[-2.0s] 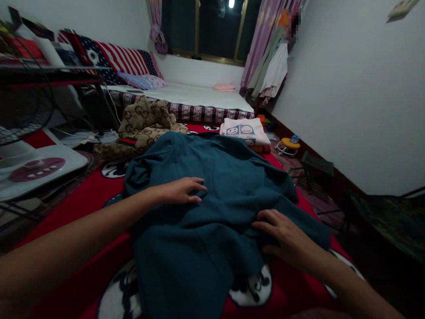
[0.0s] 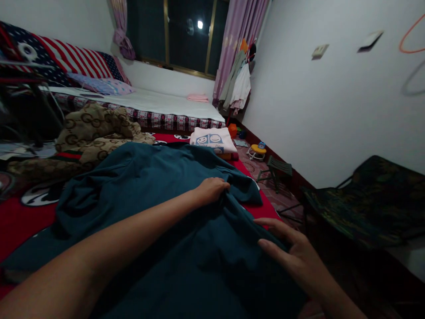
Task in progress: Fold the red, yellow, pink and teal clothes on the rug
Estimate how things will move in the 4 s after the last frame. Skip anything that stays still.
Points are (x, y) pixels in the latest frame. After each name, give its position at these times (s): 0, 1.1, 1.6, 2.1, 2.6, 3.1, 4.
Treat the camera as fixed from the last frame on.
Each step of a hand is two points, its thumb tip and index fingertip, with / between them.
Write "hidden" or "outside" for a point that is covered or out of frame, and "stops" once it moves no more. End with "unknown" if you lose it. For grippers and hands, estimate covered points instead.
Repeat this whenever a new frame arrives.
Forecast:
teal jacket: (174, 213) (175, 198) (165, 195) (165, 195) (165, 195) (168, 197) (173, 205)
left hand: (222, 191)/(229, 192) (181, 193)/(183, 181) (182, 193)/(183, 181) (180, 192)/(181, 182) (172, 189)/(177, 182) (136, 149)/(140, 142) (168, 184)/(168, 172)
right hand: (259, 239)/(254, 223) (218, 165)/(216, 160) (191, 166)/(191, 157) (178, 176)/(178, 168) stops

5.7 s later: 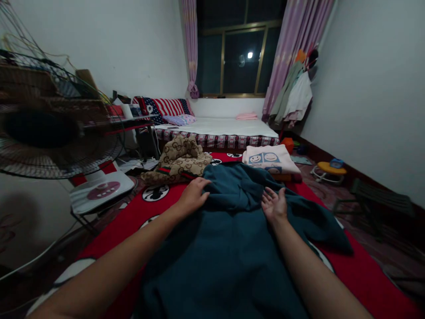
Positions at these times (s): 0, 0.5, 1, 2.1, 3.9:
teal jacket: (236, 226) (235, 224) (234, 234) (253, 219) (235, 216)
left hand: (210, 193)/(213, 184) (191, 221)/(189, 203) (161, 262)/(161, 258) (243, 221)/(238, 203) (206, 183)/(203, 172)
right hand: (282, 188)/(264, 185) (263, 193)/(267, 187) (230, 205)/(228, 192) (223, 173)/(230, 165) (223, 159)/(228, 148)

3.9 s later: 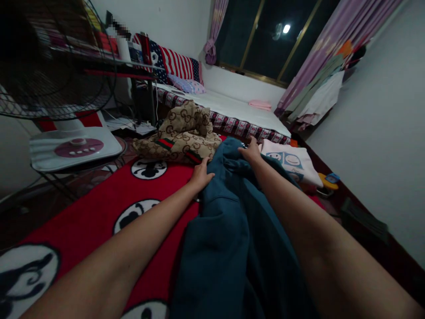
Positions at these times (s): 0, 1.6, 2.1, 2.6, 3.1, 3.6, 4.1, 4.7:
teal jacket: (239, 217) (274, 274) (260, 253) (251, 240) (249, 244) (254, 238) (249, 237) (245, 223)
left hand: (214, 172)/(213, 157) (209, 195)/(205, 190) unknown
right hand: (240, 147)/(249, 135) (247, 234)/(246, 219) outside/(212, 300) (277, 241)/(274, 227) (246, 257)/(225, 230) (248, 253)/(241, 256) (248, 187)/(245, 166) (258, 183)/(253, 172)

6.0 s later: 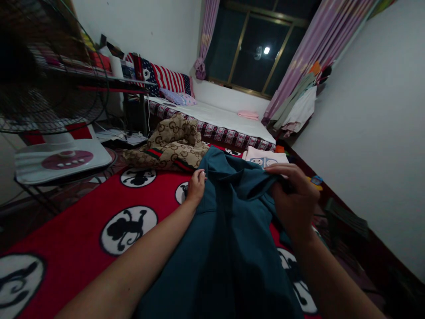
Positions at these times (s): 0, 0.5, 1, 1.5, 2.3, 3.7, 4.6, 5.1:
teal jacket: (232, 222) (235, 223) (234, 225) (235, 224) (224, 230) (226, 218) (222, 223) (222, 223)
left hand: (202, 172)/(205, 171) (202, 176)/(203, 172) (203, 178)/(206, 174) (202, 176)/(205, 173) (194, 197)/(191, 185) (198, 195)/(201, 191) (223, 177)/(217, 166) (214, 200)/(213, 186)
right hand: (272, 179)/(265, 173) (233, 213)/(232, 206) (249, 214)/(256, 214) (219, 294)/(214, 258) (246, 221)/(243, 220) (227, 227)/(221, 217) unknown

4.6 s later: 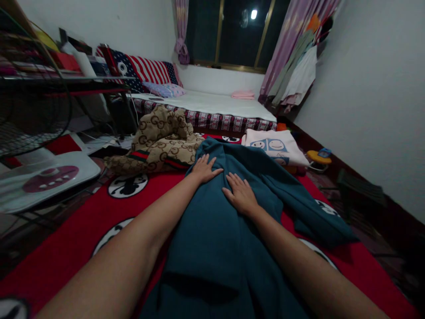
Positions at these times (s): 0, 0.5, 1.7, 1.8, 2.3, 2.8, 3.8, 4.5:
teal jacket: (229, 213) (229, 213) (238, 221) (234, 226) (229, 231) (226, 233) (227, 239) (225, 233)
left hand: (223, 169)/(215, 158) (215, 197)/(212, 180) (231, 215)/(231, 199) (230, 215)/(234, 208) (226, 215)/(230, 214) (210, 231)/(211, 211) (242, 239)/(272, 231) (246, 215)/(262, 217)

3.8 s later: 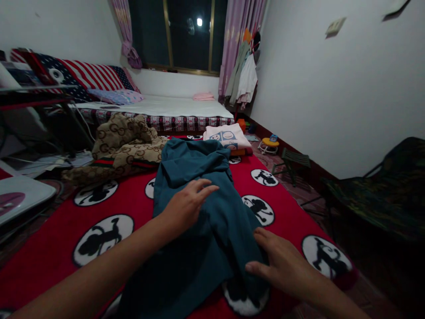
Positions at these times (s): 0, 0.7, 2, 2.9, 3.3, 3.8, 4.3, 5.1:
teal jacket: (198, 211) (195, 205) (201, 208) (198, 202) (195, 198) (194, 195) (191, 199) (193, 200)
left hand: (200, 198)/(218, 187) (206, 186)/(216, 184) (176, 198)/(171, 185) (171, 190)/(171, 185) (194, 179)/(194, 170) (173, 182)/(176, 178) (168, 193)/(167, 183) (167, 177)/(164, 171)
right hand: (248, 265)/(251, 249) (257, 236)/(242, 217) (247, 212)/(247, 201) (228, 204)/(225, 189) unknown

